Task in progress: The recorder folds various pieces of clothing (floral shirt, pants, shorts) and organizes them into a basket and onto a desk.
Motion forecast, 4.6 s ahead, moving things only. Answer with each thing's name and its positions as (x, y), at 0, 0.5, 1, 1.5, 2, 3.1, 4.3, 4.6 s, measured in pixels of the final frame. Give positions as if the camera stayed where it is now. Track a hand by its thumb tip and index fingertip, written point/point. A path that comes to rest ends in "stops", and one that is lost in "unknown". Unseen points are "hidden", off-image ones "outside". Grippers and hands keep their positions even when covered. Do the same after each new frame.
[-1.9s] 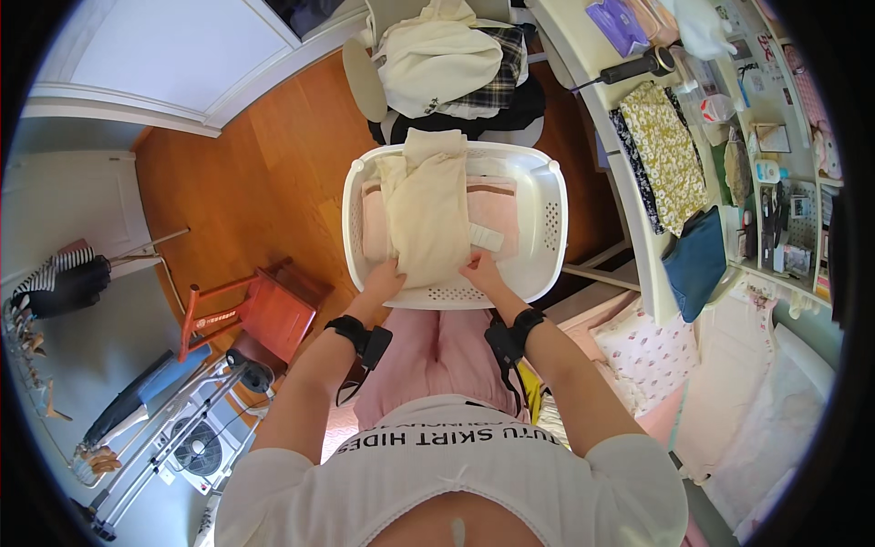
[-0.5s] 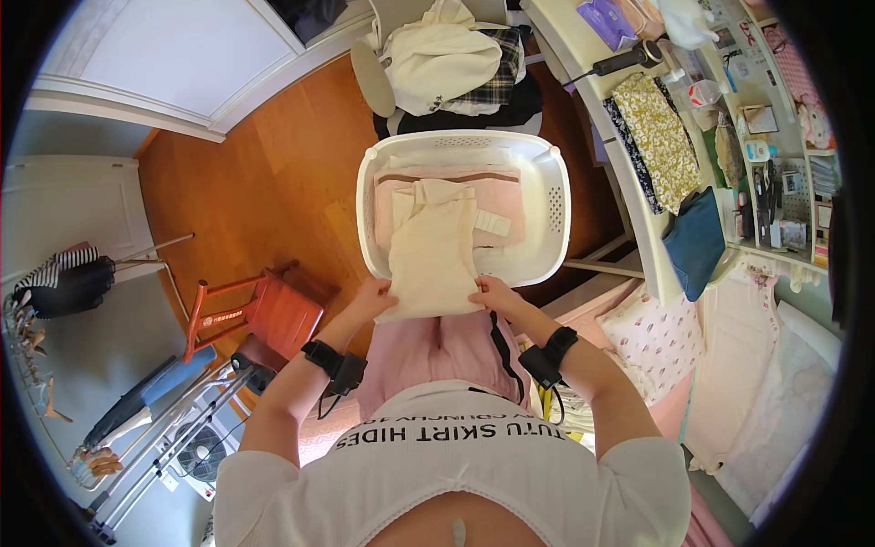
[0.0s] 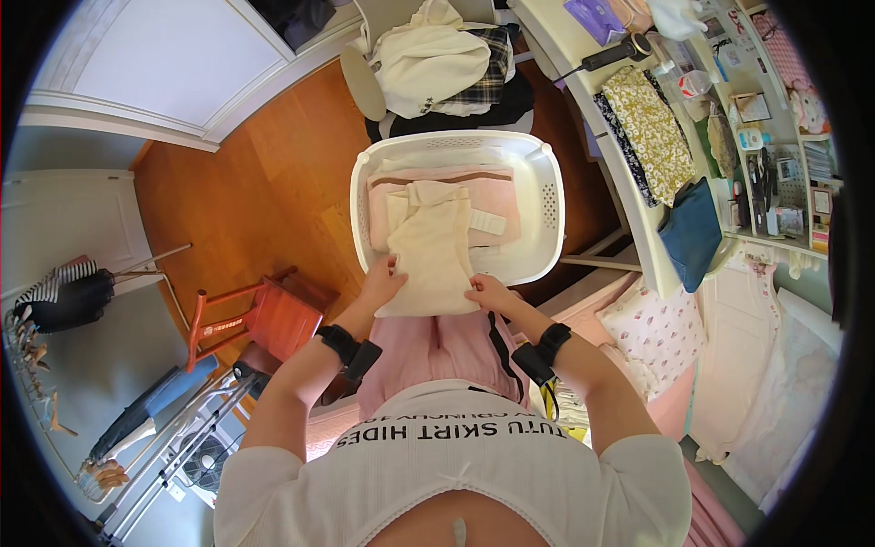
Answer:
cream garment: (431, 253) (428, 256) (430, 244) (436, 242) (428, 244) (432, 250) (677, 165) (642, 124)
left hand: (406, 277)/(396, 264) (404, 271)/(388, 250) (408, 258)/(388, 243) (417, 253)/(423, 246) (404, 251)/(389, 230) (401, 299)/(428, 283) (628, 98)/(652, 93) (606, 77)/(609, 60)
right hand: (465, 294)/(466, 287) (431, 233)/(429, 218) (452, 203)/(451, 183) (447, 251)/(446, 257) (453, 241)/(465, 224) (444, 217)/(431, 219) (705, 230)/(709, 220) (657, 185)/(654, 185)

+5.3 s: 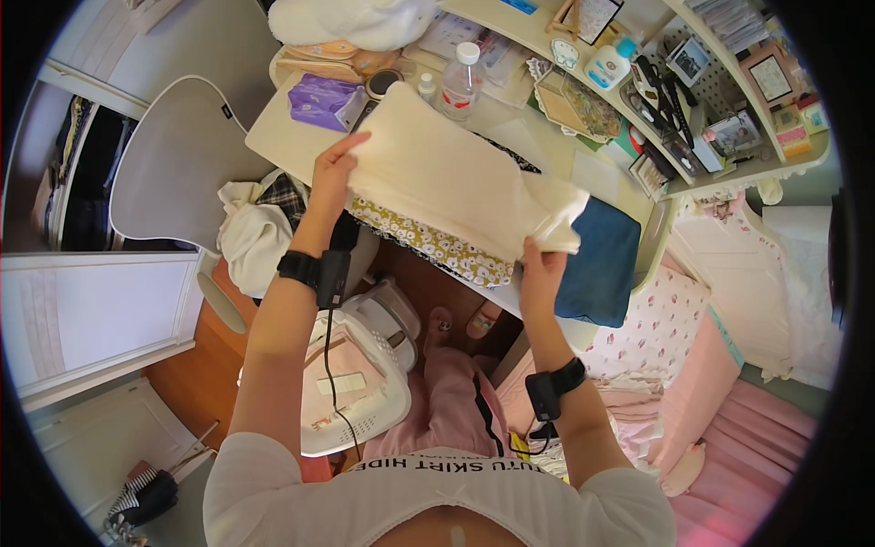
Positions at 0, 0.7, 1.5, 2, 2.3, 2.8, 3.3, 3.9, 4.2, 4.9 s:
cream garment: (455, 178) (442, 199) stops
left hand: (356, 164)/(369, 137) (490, 259)/(511, 231) (499, 300)/(512, 284) (459, 402)/(479, 388) (452, 478)/(471, 471) (448, 518)/(460, 516) (484, 529)/(488, 516) outside outside outside
right hand: (528, 239)/(542, 222) (572, 269)/(592, 246) (573, 289)/(602, 277) (474, 410)/(498, 392) (474, 474)/(498, 467) (491, 512)/(496, 527) (465, 538)/(469, 537) (497, 538)/(493, 523) outside outside

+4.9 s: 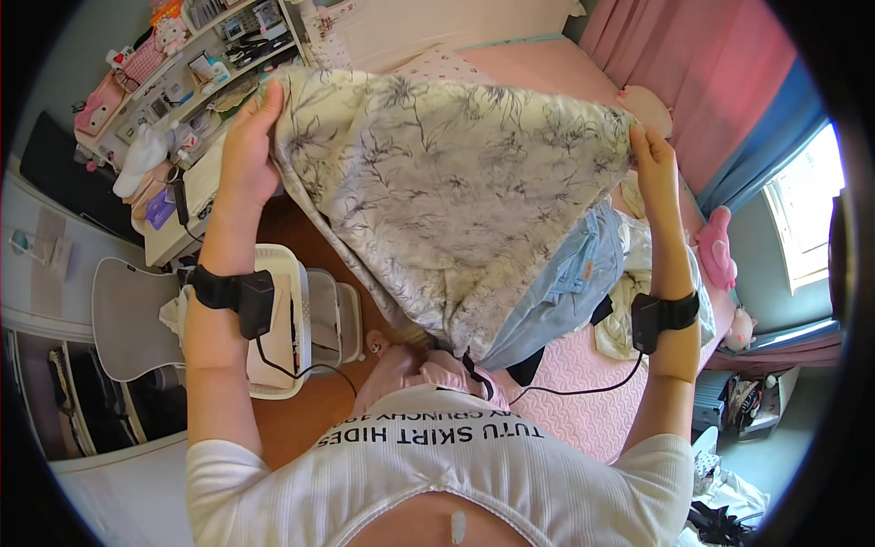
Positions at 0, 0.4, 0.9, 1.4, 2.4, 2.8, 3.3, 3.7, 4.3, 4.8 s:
grey-white floral garment: (451, 191) (418, 164) (430, 141) (537, 199) (559, 228) (530, 253) (540, 256) (623, 162) (582, 219) (572, 225)
left hand: (271, 84)/(296, 82) (213, 29)/(239, 26) (246, 45)/(267, 44) (448, 58)/(445, 75) (466, 217)/(460, 215) (397, 271)/(406, 260) (450, 207)/(455, 207) outside (465, 191)/(479, 181) (436, 201)/(442, 202)
right hand: (630, 130)/(627, 143) (593, 129)/(598, 127) (655, 91)/(656, 96) (678, 223)/(678, 211) (587, 344)/(587, 350) (525, 396)/(538, 383) (586, 372)/(583, 370) (784, 240)/(788, 230) (583, 349)/(584, 344) (576, 369)/(580, 359)

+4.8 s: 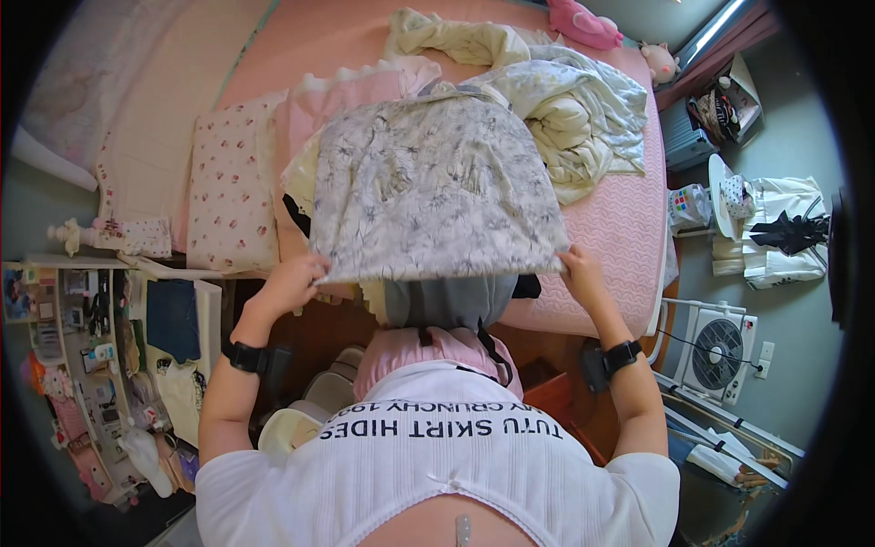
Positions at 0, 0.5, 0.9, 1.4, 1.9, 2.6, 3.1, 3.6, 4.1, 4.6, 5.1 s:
grey-white floral garment: (435, 189) (431, 233) (427, 210) (422, 217) (419, 212) (460, 220) (465, 218) (465, 175) (443, 165) (433, 207) (437, 200)
left hand: (315, 283)/(321, 277) (321, 304)/(316, 302) (332, 186)/(322, 170) (358, 256)/(366, 264) (345, 244)/(352, 229) (419, 214)/(410, 198) (434, 171)/(426, 162) (396, 137)/(414, 120) (378, 226)/(375, 196) (384, 263)/(382, 244) (413, 215)/(413, 204)
right hand: (564, 268)/(560, 258) (548, 297)/(552, 293) (529, 181)/(537, 161) (459, 269)/(458, 240) (412, 237)/(412, 220) (481, 246)/(483, 242) (466, 271)/(460, 270) (540, 193)/(532, 186) (513, 175)/(509, 181) (489, 247)/(500, 232) (489, 212)/(492, 207)

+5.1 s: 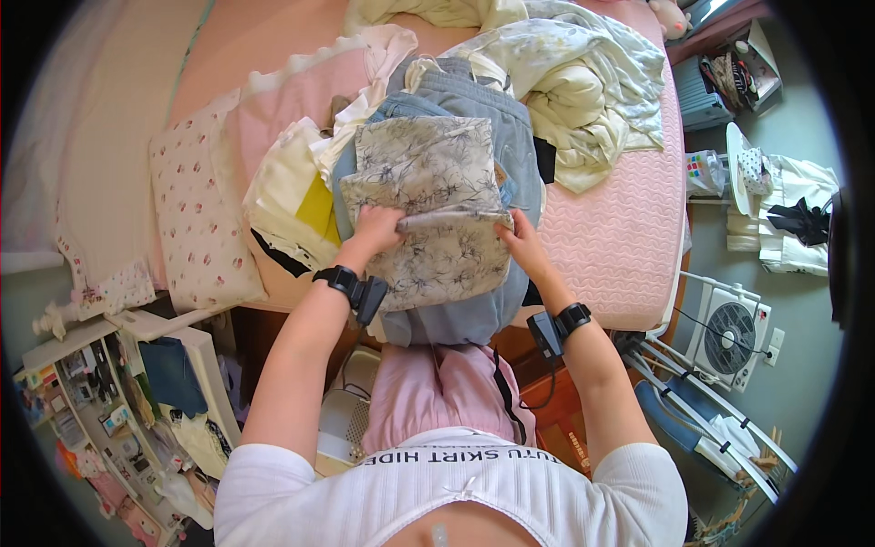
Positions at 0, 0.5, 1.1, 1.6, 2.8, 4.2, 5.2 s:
grey-white floral garment: (431, 215) (432, 195) (429, 193) (429, 196) (428, 217) (426, 228) (425, 213)
left hand: (403, 235)/(402, 220) (372, 160)/(364, 134) (386, 257)/(398, 234) (391, 282)/(398, 255) (384, 272)/(396, 236) (357, 210)/(354, 195) (376, 267)/(380, 267)
right hand: (496, 226)/(499, 219) (499, 154)/(515, 136) (496, 245)/(502, 235) (492, 208)/(493, 197) (492, 256)/(496, 241) (487, 192)/(489, 191) (504, 231)/(514, 219)

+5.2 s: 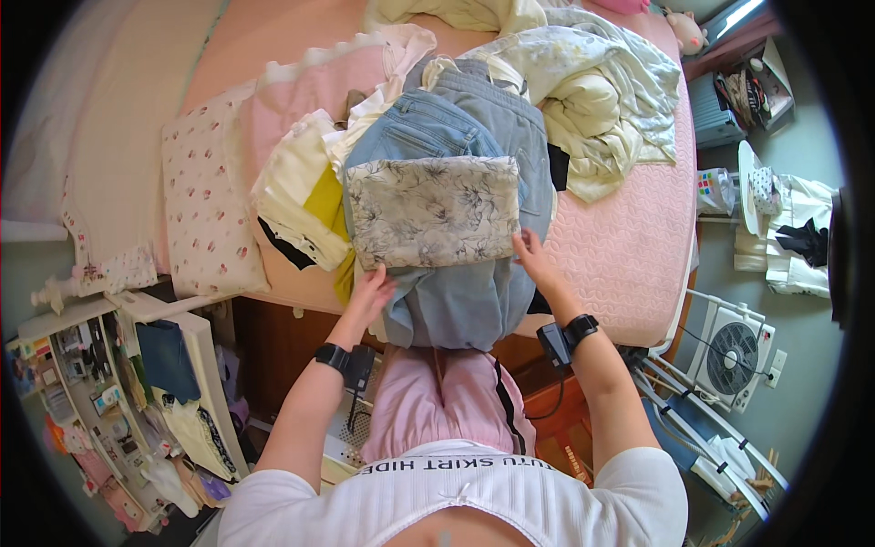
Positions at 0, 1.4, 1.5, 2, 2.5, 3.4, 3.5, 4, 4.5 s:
grey-white floral garment: (433, 212) (250, 371) (233, 408) (221, 466) (202, 440) stops
left hand: (380, 263)/(384, 264) (235, 409)/(227, 390) (228, 446)/(218, 428) (232, 498)/(222, 488) (228, 469)/(226, 464) (207, 427)/(196, 432) (209, 427)/(197, 432) (243, 422)/(217, 409) (394, 370)/(381, 341)
right hand: (513, 233)/(523, 223) (287, 306)/(284, 302) (246, 345)/(241, 336) (186, 417)/(191, 413) (185, 403)/(184, 393) (203, 425)/(187, 421) (203, 425)/(185, 420) (308, 378)/(285, 359) (470, 267)/(486, 239)

